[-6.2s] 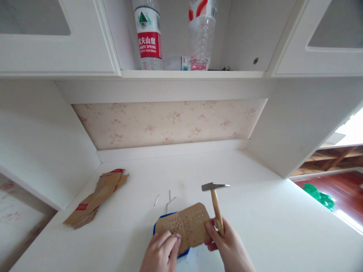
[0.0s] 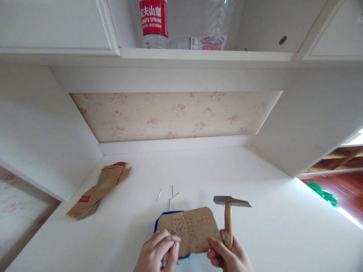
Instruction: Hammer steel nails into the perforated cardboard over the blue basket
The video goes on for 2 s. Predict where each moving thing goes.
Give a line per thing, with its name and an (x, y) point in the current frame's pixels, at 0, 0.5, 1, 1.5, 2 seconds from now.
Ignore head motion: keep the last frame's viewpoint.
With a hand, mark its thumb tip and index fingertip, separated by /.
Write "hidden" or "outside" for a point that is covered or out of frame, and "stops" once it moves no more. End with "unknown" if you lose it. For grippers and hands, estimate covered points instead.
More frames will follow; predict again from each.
steel nail: (172, 240) (174, 235) (176, 232) (177, 234) (178, 235)
left hand: (176, 244)/(180, 249) (178, 240)/(181, 235) (177, 236)/(181, 242) stops

